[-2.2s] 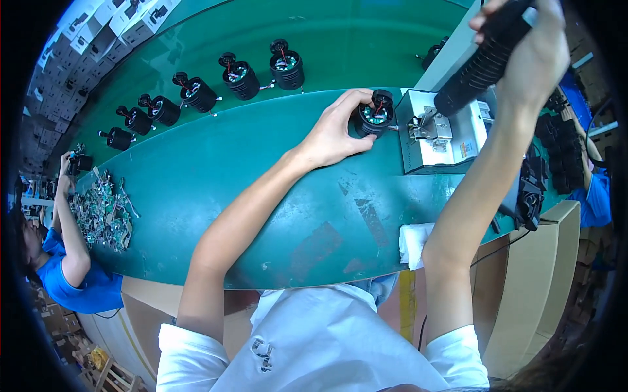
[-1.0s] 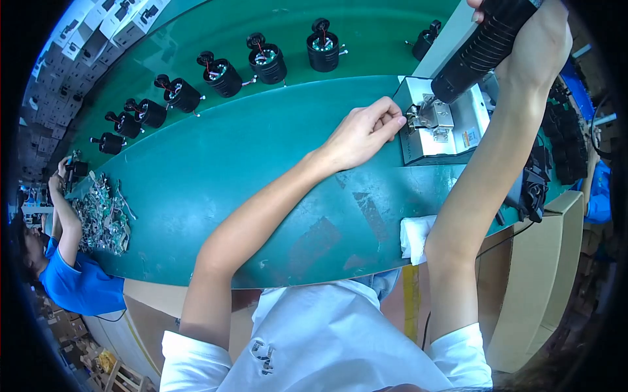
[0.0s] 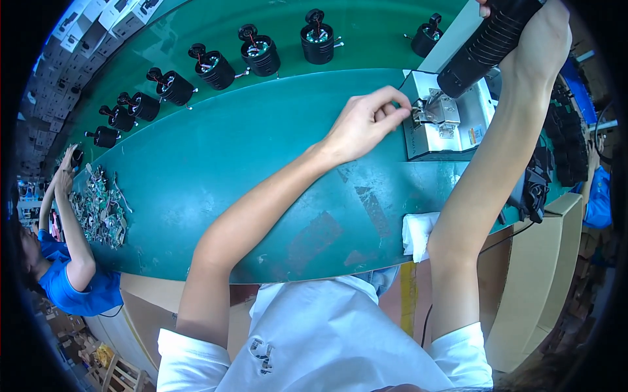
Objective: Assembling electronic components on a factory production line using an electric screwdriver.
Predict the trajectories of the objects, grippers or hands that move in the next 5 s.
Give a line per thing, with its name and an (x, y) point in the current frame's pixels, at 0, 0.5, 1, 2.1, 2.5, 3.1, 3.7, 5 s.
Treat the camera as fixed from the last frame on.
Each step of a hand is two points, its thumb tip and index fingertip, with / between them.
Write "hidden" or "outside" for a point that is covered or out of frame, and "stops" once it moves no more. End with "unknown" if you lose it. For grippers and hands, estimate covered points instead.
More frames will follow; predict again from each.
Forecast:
black electric screwdriver: (487, 47) (481, 48) (473, 47) (557, 74) (578, 85) (503, 31) (449, 28) (409, 25)
black cylindrical housing with circuit board: (426, 38) (426, 38) (426, 38) (432, 33) (445, 34) (369, 107) (360, 109) (322, 124)
left hand: (402, 117)/(405, 114) (376, 76)/(376, 73) (353, 71)/(354, 69) (433, 42)/(416, 13) (440, 51)/(428, 25) (374, 127)/(361, 93) (363, 134)/(362, 96) (337, 142)/(337, 105)

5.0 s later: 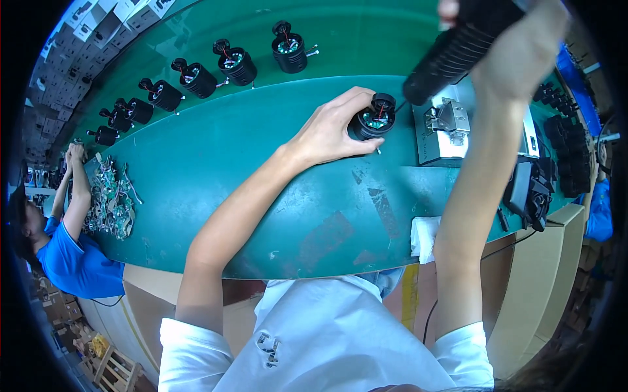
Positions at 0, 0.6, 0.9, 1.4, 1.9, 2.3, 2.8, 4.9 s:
black electric screwdriver: (461, 49) (482, 44) (442, 42) (410, 47) (529, 58) (518, 64) (565, 88) (438, 25)
black cylindrical housing with circuit board: (374, 120) (373, 114) (375, 114) (374, 116) (373, 84) (344, 40) (313, 45) (313, 45)
black cylindrical housing with circuit board: hidden (445, 47) (445, 47) (445, 47) (445, 47) (445, 47) (459, 43) (366, 105)
left hand: (372, 139)/(375, 105) (374, 133)/(370, 99) (369, 137)/(363, 100) (366, 134)/(360, 102) (376, 101)/(368, 66) (382, 44)/(362, 9) (471, 59)/(453, 34) (373, 118)/(355, 95)

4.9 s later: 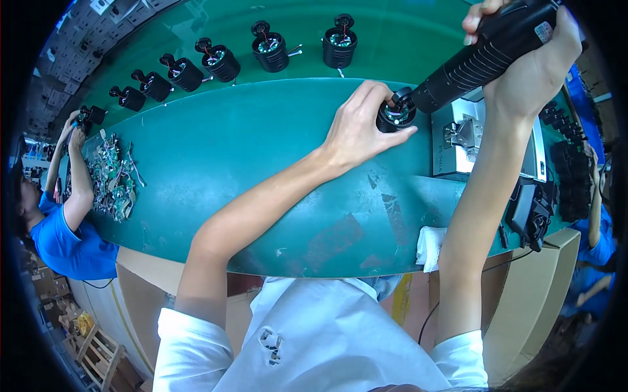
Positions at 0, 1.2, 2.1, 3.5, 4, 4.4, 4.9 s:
black electric screwdriver: (486, 57) (526, 44) hidden (504, 51) (490, 46) (512, 63) (542, 79)
black cylindrical housing with circuit board: (395, 114) (385, 99) (427, 107) (400, 108) (398, 110) (412, 119) (411, 115)
left hand: (402, 127)/(389, 102) (399, 112)/(376, 92) (429, 123)/(421, 93) (400, 123)/(396, 95) (399, 126)/(395, 99) (413, 131)/(412, 102) (410, 135)/(410, 99)

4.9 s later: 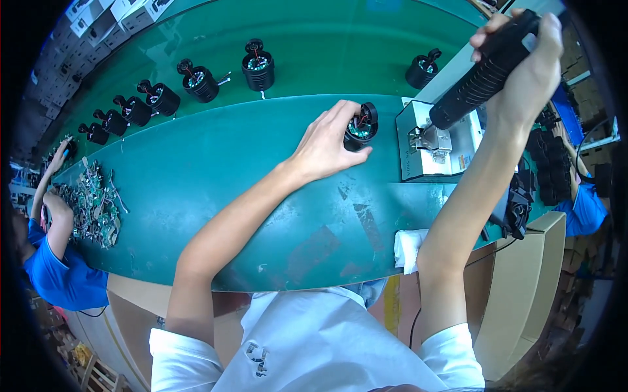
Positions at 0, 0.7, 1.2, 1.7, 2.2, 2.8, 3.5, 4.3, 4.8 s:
black electric screwdriver: (486, 73) (491, 80) (485, 75) (474, 79) (485, 79) (457, 72) (434, 68) (549, 114) (507, 95)
black cylindrical housing with circuit board: (360, 129) (359, 129) (359, 128) (361, 128) (359, 128) (360, 133) (361, 131) (321, 70) (288, 66)
left hand: (362, 148)/(359, 114) (352, 147)/(357, 115) (351, 148)/(355, 114) (351, 153)/(352, 119) (358, 151)/(358, 118) (355, 156)/(358, 126) (352, 154)/(354, 125) (343, 94)/(325, 64) (401, 85)/(386, 43)
right hand: (549, 22)/(509, 5) (557, 33)/(512, 11) (549, 25)/(505, 5) (533, 19)/(495, 13) (548, 26)/(513, 21) (547, 29)/(499, 15) (507, 12)/(454, 4) unknown

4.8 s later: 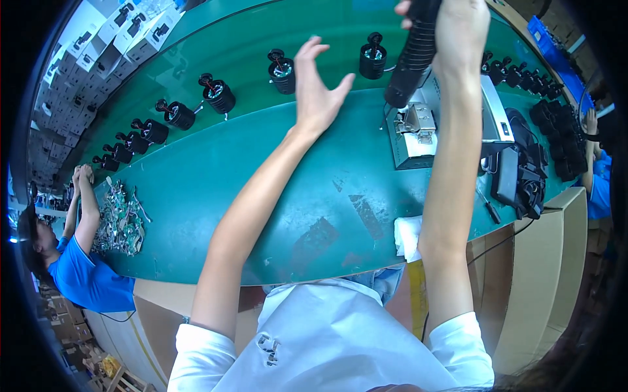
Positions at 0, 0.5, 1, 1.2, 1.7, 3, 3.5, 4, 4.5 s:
black electric screwdriver: (416, 51) (454, 29) (390, 44) (361, 51) (360, 47) hidden (334, 53) (342, 51) (360, 46)
black cylindrical housing with circuit board: (373, 60) (365, 58) (347, 124) (342, 126) (338, 127) hidden (328, 128) (330, 126) (319, 122)
left hand: (348, 75)/(322, 43) (369, 75)/(352, 50) (344, 141)/(344, 111) (334, 143)/(336, 114) (329, 144)/(330, 114) unknown

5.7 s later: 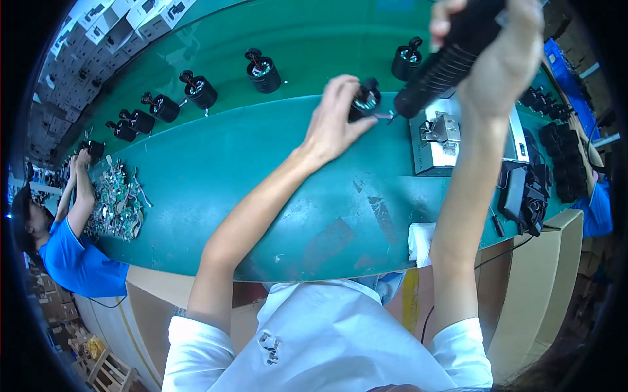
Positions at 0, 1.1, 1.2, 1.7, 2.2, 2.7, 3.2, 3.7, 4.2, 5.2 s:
black electric screwdriver: (451, 59) (551, 81) (538, 72) (463, 68) (449, 65) (474, 66) (457, 63) (416, 55) (421, 58) (539, 79)
black cylindrical housing with circuit board: (364, 101) (297, 72) stops
black cylindrical housing with circuit board: (406, 62) (414, 76) (403, 100) (394, 126) (394, 126) (383, 125) (378, 120) (369, 121) (378, 121) (368, 59)
left hand: (363, 116)/(354, 85) (418, 96)/(408, 66) (408, 117)/(403, 86) (395, 145)/(397, 115) (393, 146)/(396, 117) (382, 144)/(385, 112) (378, 140)/(376, 109) (370, 141)/(364, 108) (381, 139)/(376, 110) (418, 66)/(409, 30)

